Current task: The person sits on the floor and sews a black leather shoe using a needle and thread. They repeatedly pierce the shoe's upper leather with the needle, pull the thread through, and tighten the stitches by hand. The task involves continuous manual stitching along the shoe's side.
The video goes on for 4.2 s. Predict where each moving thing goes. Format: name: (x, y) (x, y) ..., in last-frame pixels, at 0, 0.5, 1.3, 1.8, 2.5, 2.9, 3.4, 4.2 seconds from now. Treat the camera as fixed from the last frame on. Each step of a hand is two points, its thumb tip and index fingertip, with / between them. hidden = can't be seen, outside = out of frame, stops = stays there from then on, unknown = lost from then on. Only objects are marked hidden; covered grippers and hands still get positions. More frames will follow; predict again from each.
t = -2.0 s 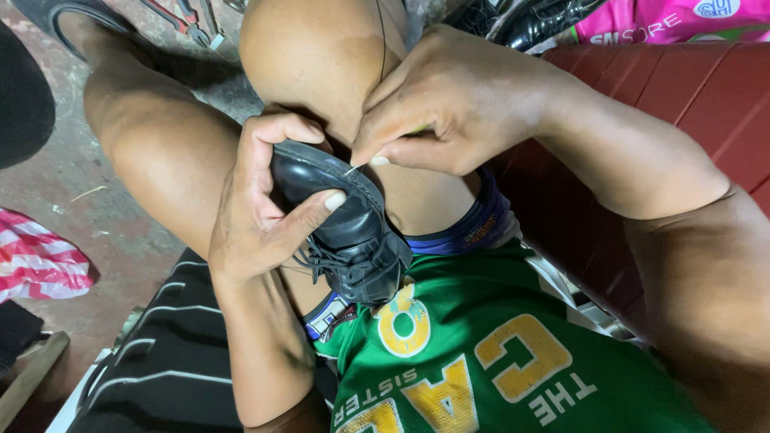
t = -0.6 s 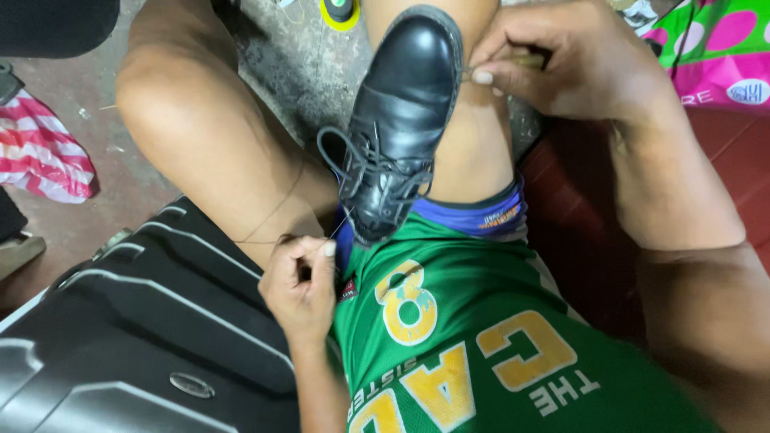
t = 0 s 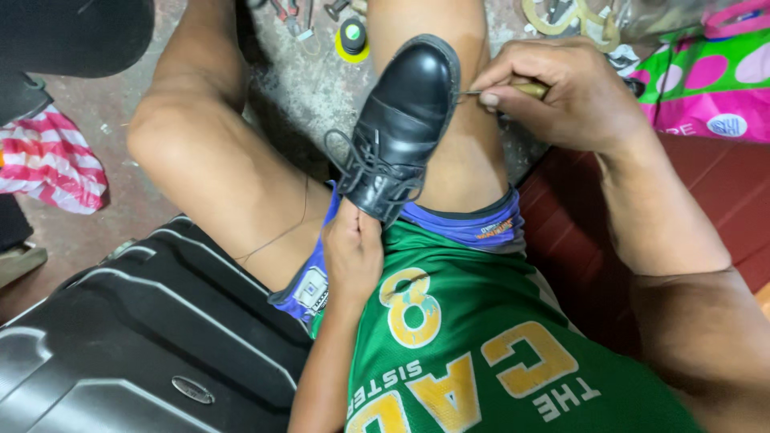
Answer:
black leather lace-up shoe: (399, 127) (389, 133) (377, 128) (371, 131) (359, 119) (345, 127) (339, 124) (336, 113)
wooden-handled stitching awl: (511, 87) (465, 97) (467, 104) (449, 108) (437, 87) (439, 92) (458, 90) (437, 72)
black sewing thread: (291, 226) (276, 227) (465, 42) (460, 48) (448, 49) (453, 55) (459, 62) (464, 42)
left hand: (367, 208)/(374, 208) (396, 167)/(400, 141) (391, 173)/(394, 147) (380, 175)/(385, 149) (366, 154)/(370, 117) (348, 138)/(344, 104) (327, 142)/(321, 116) (322, 143)/(319, 122)
right hand: (484, 96)/(479, 88) (488, 106)/(486, 96) (475, 107)/(492, 101) (472, 111)/(481, 108) (447, 95)/(470, 94) (439, 110)/(456, 89) (440, 112)/(492, 89) (430, 86)/(450, 73)

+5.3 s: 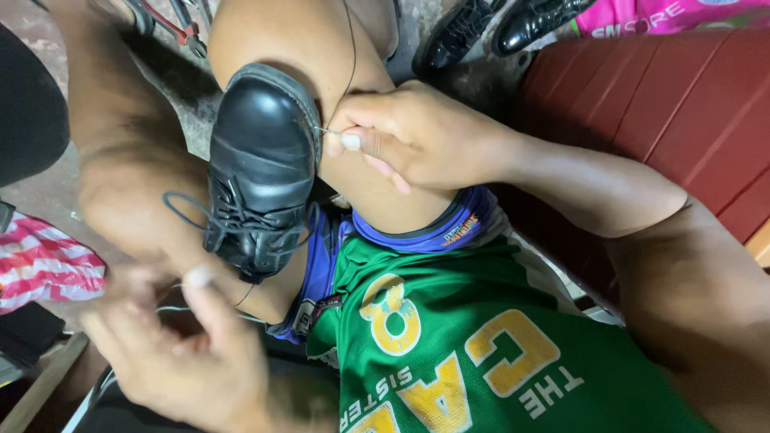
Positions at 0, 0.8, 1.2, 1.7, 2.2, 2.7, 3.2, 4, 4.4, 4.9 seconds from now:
black leather lace-up shoe: (261, 171) (286, 144) (287, 144) (283, 147) (254, 184) stops
wooden-handled stitching awl: (333, 131) (329, 127) (328, 125) (346, 112) (353, 135) (358, 136) (355, 138) (360, 133) (395, 135) (383, 161)
black sewing thread: (350, 75) (350, 75) (350, 62) (334, 102) (335, 97) (345, 97) (344, 104) (344, 109) (353, 132) (338, 149)
left hand: (195, 262)/(152, 264) (321, 161)/(246, 91) (320, 160)/(243, 96) (316, 164)/(234, 95) (341, 156)/(323, 139) (342, 148)/(331, 138) (351, 140)/(333, 136) (346, 157)/(313, 126) (344, 163)/(311, 141) (375, 174)/(380, 161)
right hand: (352, 133)/(342, 146) (386, 148)/(347, 120) (326, 145)/(353, 118) (368, 107)/(407, 106) (369, 128)/(384, 125) (379, 126)/(373, 128) (372, 130)/(396, 133) (382, 135)/(392, 124) (422, 145)/(422, 149) (401, 174)/(408, 172)

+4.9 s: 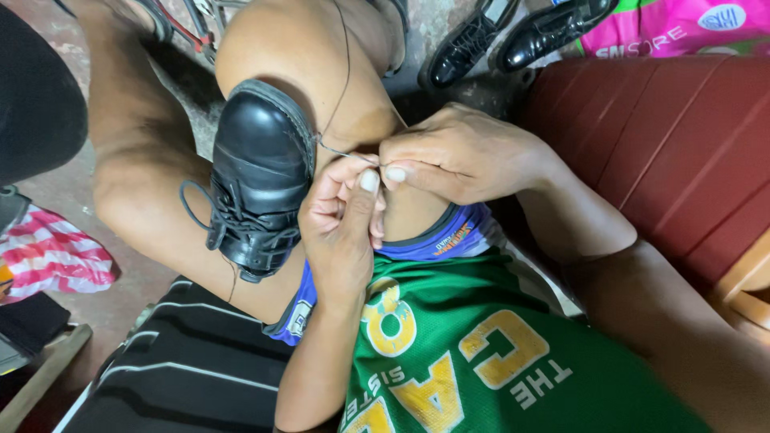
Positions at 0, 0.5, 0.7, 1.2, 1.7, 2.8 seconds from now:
wooden-handled stitching awl: (378, 162) (380, 172) (385, 162) (397, 138) hidden hidden
black sewing thread: (337, 150) (326, 137) (324, 135) (337, 151) (324, 147) (353, 86)
left hand: (370, 175)/(376, 163) (369, 182)/(378, 182) (359, 173)/(369, 173) (377, 183)/(371, 186) (317, 170)/(318, 153) (338, 173)/(332, 170)
right hand: (393, 175)/(401, 174) (403, 187)/(393, 184) (393, 198)/(390, 193) (367, 165)/(370, 160) (356, 174)/(365, 163) (338, 163)/(344, 157)

